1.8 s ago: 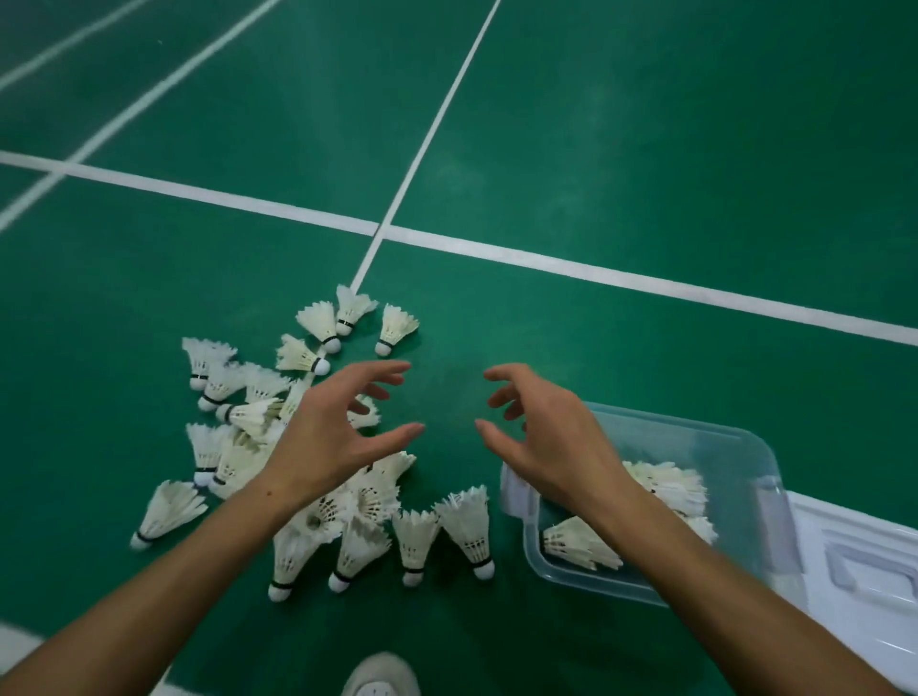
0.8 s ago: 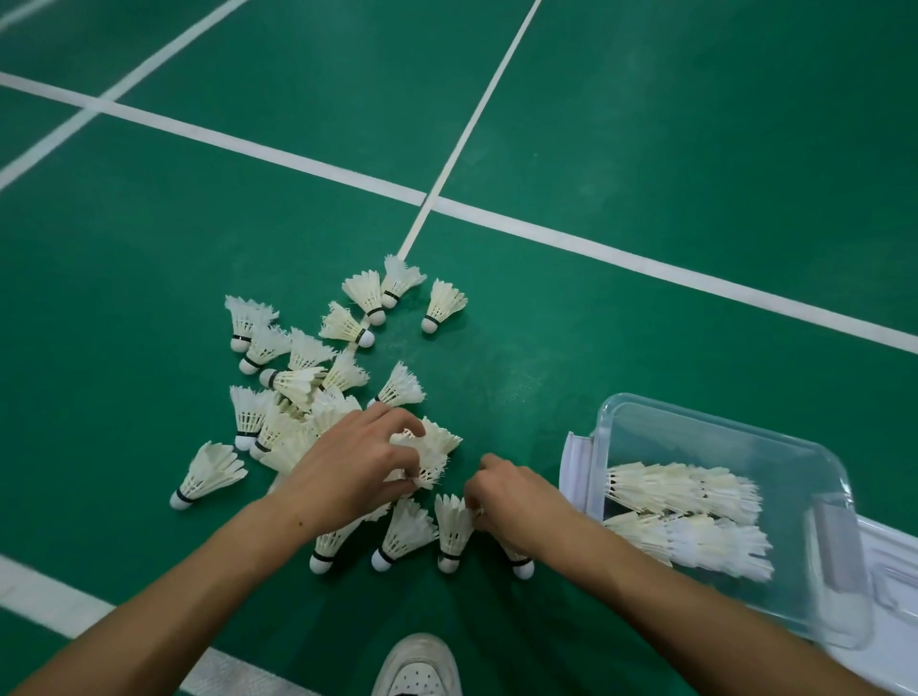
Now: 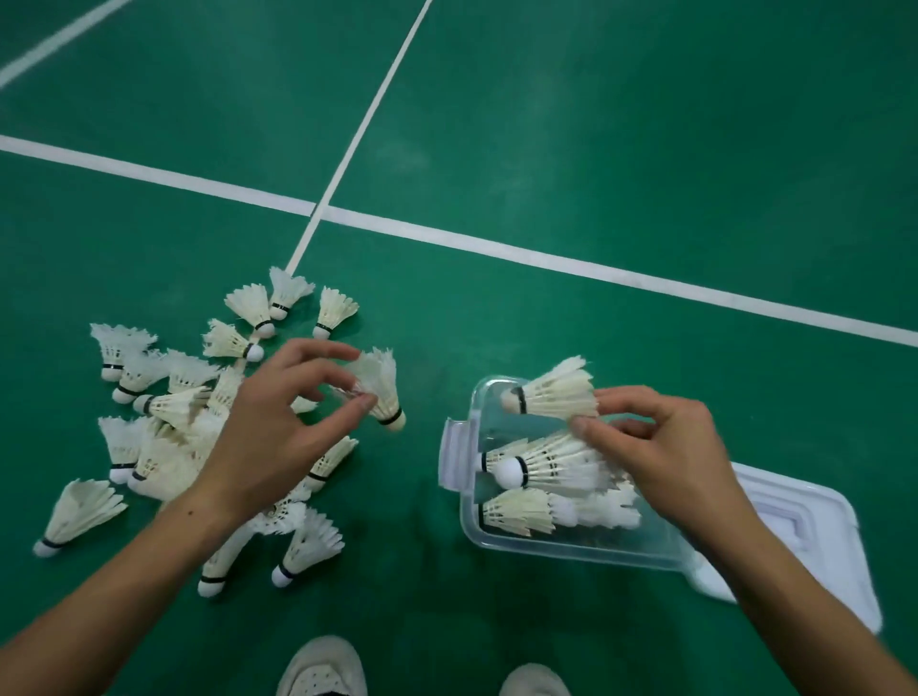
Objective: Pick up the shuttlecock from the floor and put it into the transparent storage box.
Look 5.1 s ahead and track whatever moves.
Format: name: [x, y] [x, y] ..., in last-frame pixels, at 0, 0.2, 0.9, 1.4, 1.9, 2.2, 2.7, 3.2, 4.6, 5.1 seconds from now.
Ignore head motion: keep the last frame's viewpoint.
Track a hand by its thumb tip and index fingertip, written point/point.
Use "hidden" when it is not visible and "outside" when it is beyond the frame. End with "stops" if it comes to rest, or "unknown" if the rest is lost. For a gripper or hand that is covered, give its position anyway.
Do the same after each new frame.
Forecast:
white feather shuttlecock: [548, 465] [576, 508] [512, 520] [546, 452] [534, 467] hidden hidden hidden hidden hidden
cream feather shuttlecock: [552, 393] [569, 447] [500, 467] [507, 475] [507, 475] [507, 475] hidden hidden hidden hidden
frayed white shuttlecock: [377, 386] [414, 399] [431, 403] [436, 403] [441, 405] [442, 408] [494, 406] [584, 422] [572, 458] hidden
left hand: [370, 401]/[361, 401] [410, 413]/[398, 413] [426, 418]/[414, 417] [429, 419]/[419, 417] [438, 422]/[422, 421] [436, 427]/[425, 424] [485, 432]/[475, 424] [595, 434]/[595, 411] [571, 470]/[564, 387] [359, 450]/[352, 361]
right hand: [573, 428]/[584, 421] [588, 466]/[598, 466] [506, 473]/[501, 469] [581, 438]/[583, 419] [542, 451]/[535, 434] [522, 460]/[515, 425] [567, 445]/[574, 406] [586, 444]/[590, 434] [596, 470]/[605, 447] [418, 411]/[432, 357]

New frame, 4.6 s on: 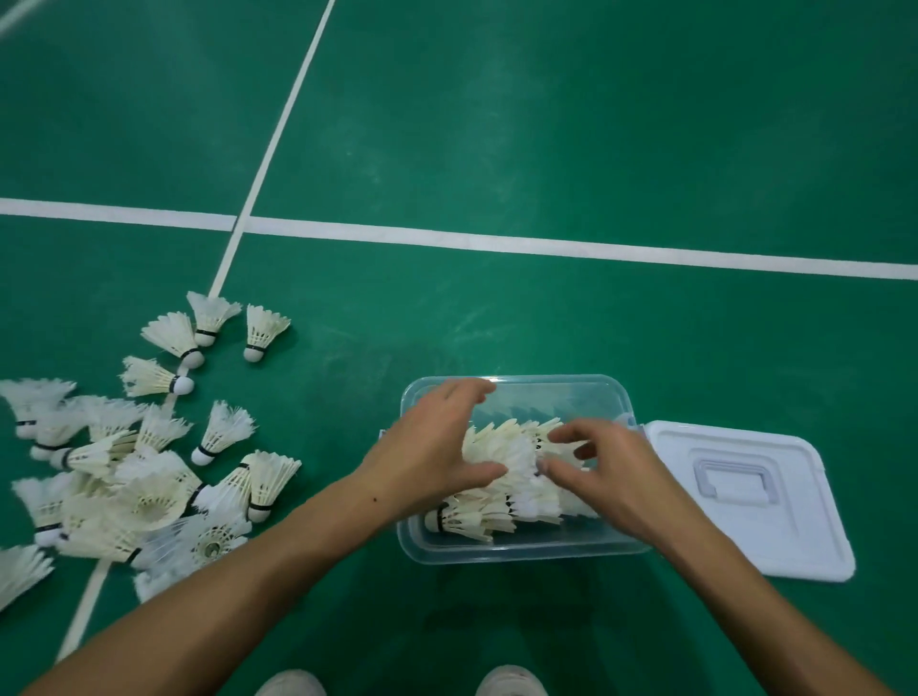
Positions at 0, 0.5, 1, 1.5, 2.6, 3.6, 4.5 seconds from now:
cream feather shuttlecock: [270, 481] [270, 481] [270, 481] [264, 481] [490, 392] [551, 446] [547, 458]
bunch of white shuttlecocks: [219, 517] [219, 517] [219, 517] [232, 500] [287, 456] [421, 422] [490, 452]
left hand: [509, 466]/[495, 378] [267, 484]/[252, 388] [190, 555]/[188, 471] [213, 511]/[223, 462] [278, 430]/[279, 424] [408, 403]/[406, 397] [501, 424]/[498, 417]
right hand: [537, 461]/[549, 434] [327, 431]/[341, 370] [237, 483]/[236, 434] [279, 470]/[253, 447] [498, 407]/[500, 367] [560, 454]/[558, 415] [512, 482]/[504, 402]

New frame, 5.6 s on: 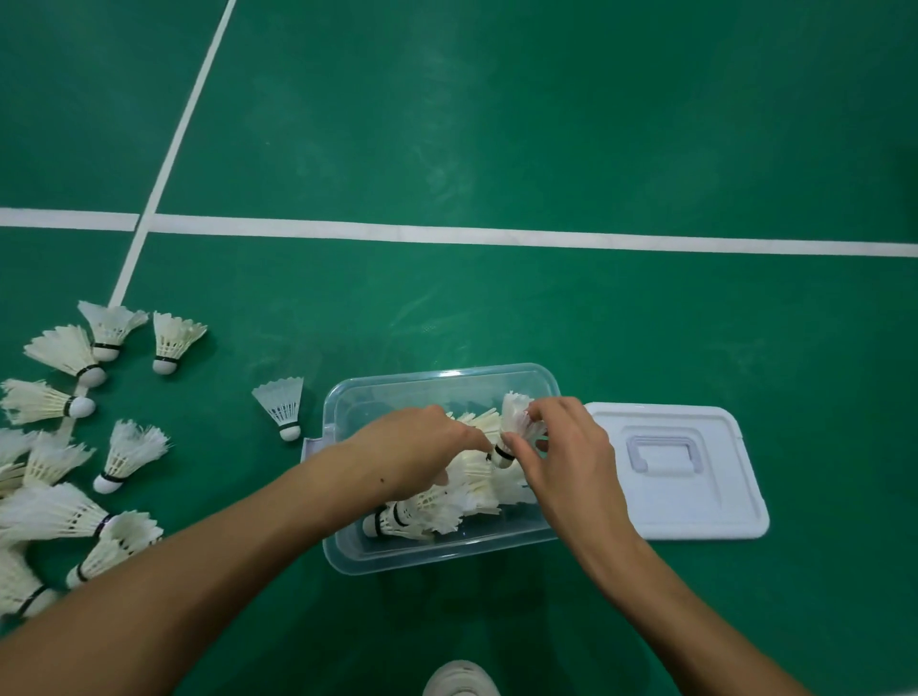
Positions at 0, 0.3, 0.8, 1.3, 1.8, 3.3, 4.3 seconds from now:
bunch of white shuttlecocks: [505, 435] [482, 440] [465, 449] [475, 443] [562, 418] [501, 441] hidden
left hand: [445, 463]/[496, 438] [441, 456]/[485, 429] [445, 449]/[458, 418] [485, 391]/[483, 396] [524, 478]/[516, 422] [522, 453]/[499, 375] [104, 507]/[72, 431]
right hand: [508, 435]/[526, 430] [492, 433]/[507, 443] [496, 444]/[505, 425] [479, 463]/[480, 446] [565, 427]/[572, 426] [546, 394]/[546, 386] [244, 411]/[229, 369]

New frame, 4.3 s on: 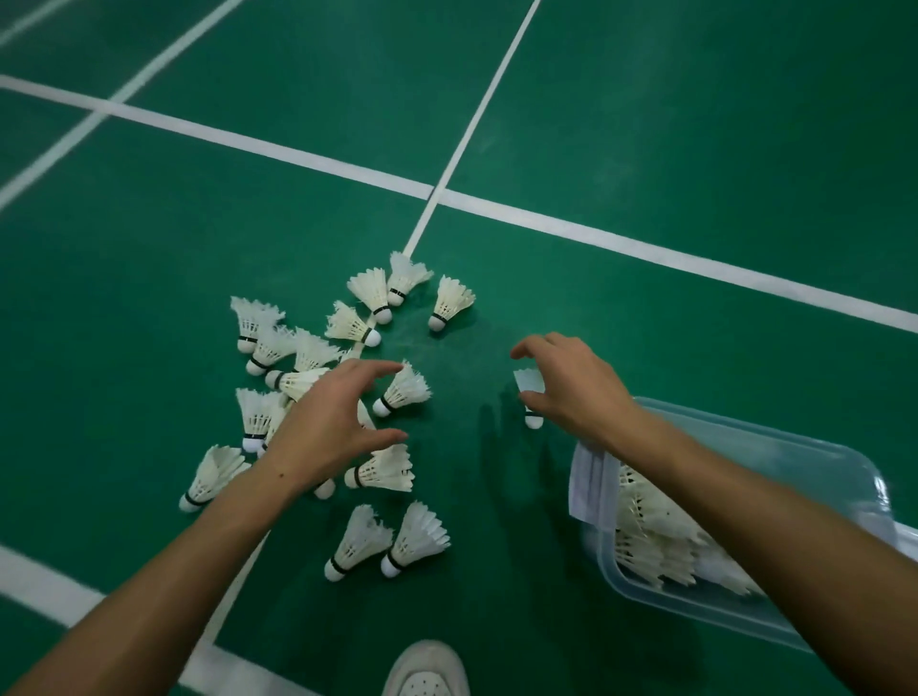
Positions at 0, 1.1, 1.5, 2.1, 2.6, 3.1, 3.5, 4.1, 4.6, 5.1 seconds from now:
bluish-white shuttlecock: [531, 397] [556, 384] [672, 446] [674, 566] [640, 556] [750, 587] [750, 587] [750, 587] hidden hidden
frayed white shuttlecock: [403, 389] [422, 426] [495, 400] [613, 381] [641, 401] [723, 425] [711, 445] [705, 421] [733, 499] [771, 529]
cream feather shuttlecock: [383, 469] [386, 478] [483, 450] [621, 451] [651, 472] [724, 491] [698, 516] [673, 554] [667, 558] [704, 565]
left hand: [410, 435]/[401, 363] [393, 492]/[408, 467] [481, 455]/[476, 438] [615, 461]/[593, 441] [646, 481]/[624, 459] [728, 493]/[692, 464] [701, 528]/[683, 478] [672, 443]/[695, 434] [702, 500]/[725, 469] [791, 525]/[818, 500]
right hand: [521, 392]/[516, 349] [568, 372]/[558, 345] [689, 446]/[693, 401] [690, 568]/[689, 531] [635, 570]/[654, 544] [739, 510]/[759, 448] [738, 525]/[733, 503] [707, 580]/[698, 568] [713, 574]/[698, 551] [748, 545]/[750, 527]

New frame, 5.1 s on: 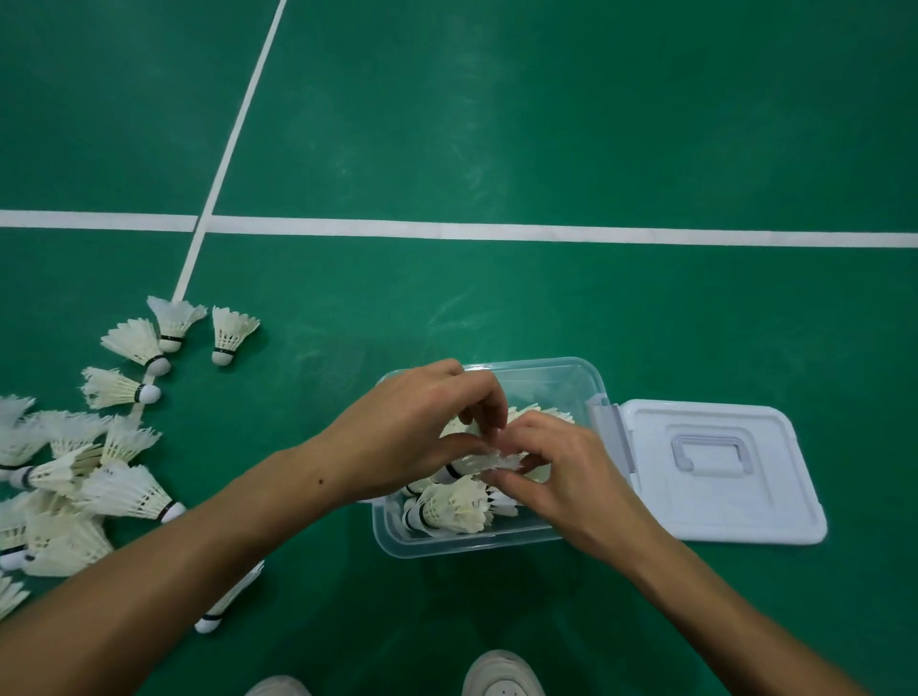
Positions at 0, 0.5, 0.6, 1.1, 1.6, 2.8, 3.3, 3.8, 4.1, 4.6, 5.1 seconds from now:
frayed white shuttlecock: [480, 456] [489, 495] [482, 497] [483, 504] [479, 501] hidden hidden hidden hidden hidden hidden
white feather shuttlecock: hidden hidden hidden hidden hidden [204, 590] [209, 549] [229, 545] [244, 515] [546, 441] [529, 487]
white feather shuttlecock: hidden hidden hidden hidden hidden [156, 612] [136, 539] [144, 530] [115, 533] [255, 515] [337, 509]
white feather shuttlecock: [132, 494] [132, 494] [132, 494] [132, 494] [132, 494] [132, 494] [132, 494] [144, 498] [154, 491] [289, 428] [383, 422]
left hand: [492, 447]/[500, 419] [432, 525]/[445, 468] [434, 519]/[438, 476] [462, 508]/[440, 481] [457, 480]/[444, 436] [174, 632]/[173, 538] [134, 505]/[90, 471] [133, 481]/[126, 499] [126, 475]/[119, 492] [280, 429]/[270, 432] [379, 423]/[359, 426]
right hand: [484, 475]/[488, 458] [508, 506]/[532, 523] [497, 508]/[527, 527] [502, 513]/[520, 528] [521, 474]/[528, 460] [206, 602]/[195, 536] [209, 556]/[197, 502] [227, 553]/[216, 497] [249, 527]/[241, 469] [557, 454]/[545, 409] [533, 497]/[521, 448]

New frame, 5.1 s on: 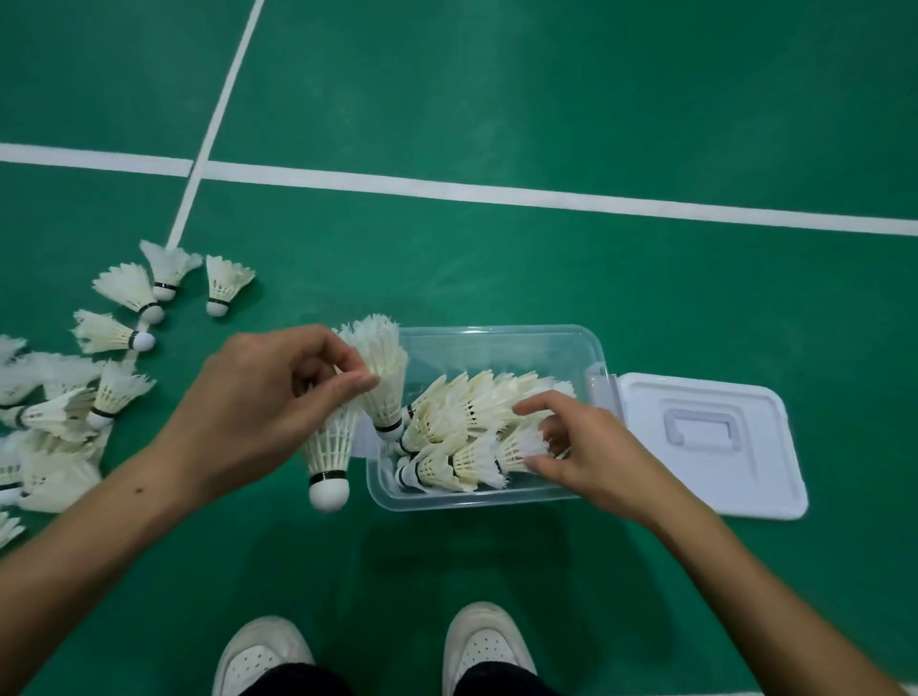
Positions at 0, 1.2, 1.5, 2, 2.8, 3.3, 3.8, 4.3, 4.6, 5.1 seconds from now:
white feather shuttlecock: [331, 456] [412, 453] [411, 444] [461, 493] [459, 492] [442, 479] [466, 407] [434, 379] [412, 382] [413, 381]
white feather shuttlecock: [380, 373] [470, 429] [535, 394] [574, 422] [541, 448] [552, 447] hidden hidden hidden hidden
left hand: [377, 372]/[356, 377] [484, 399]/[468, 393] [483, 385]/[460, 363] [537, 457]/[528, 404] [527, 453]/[514, 419] [527, 461]/[520, 378] [542, 359]/[513, 314] [360, 265]/[354, 276] [348, 288]/[345, 300] [314, 320]/[311, 327]
right hand: [525, 459]/[516, 411] [470, 448]/[481, 399] [538, 413]/[553, 398] [573, 435]/[595, 429] [553, 445]/[553, 452] [595, 406]/[585, 394] [507, 405]/[512, 375] [448, 382]/[454, 371] [418, 378]/[419, 373] [424, 372]/[433, 357]

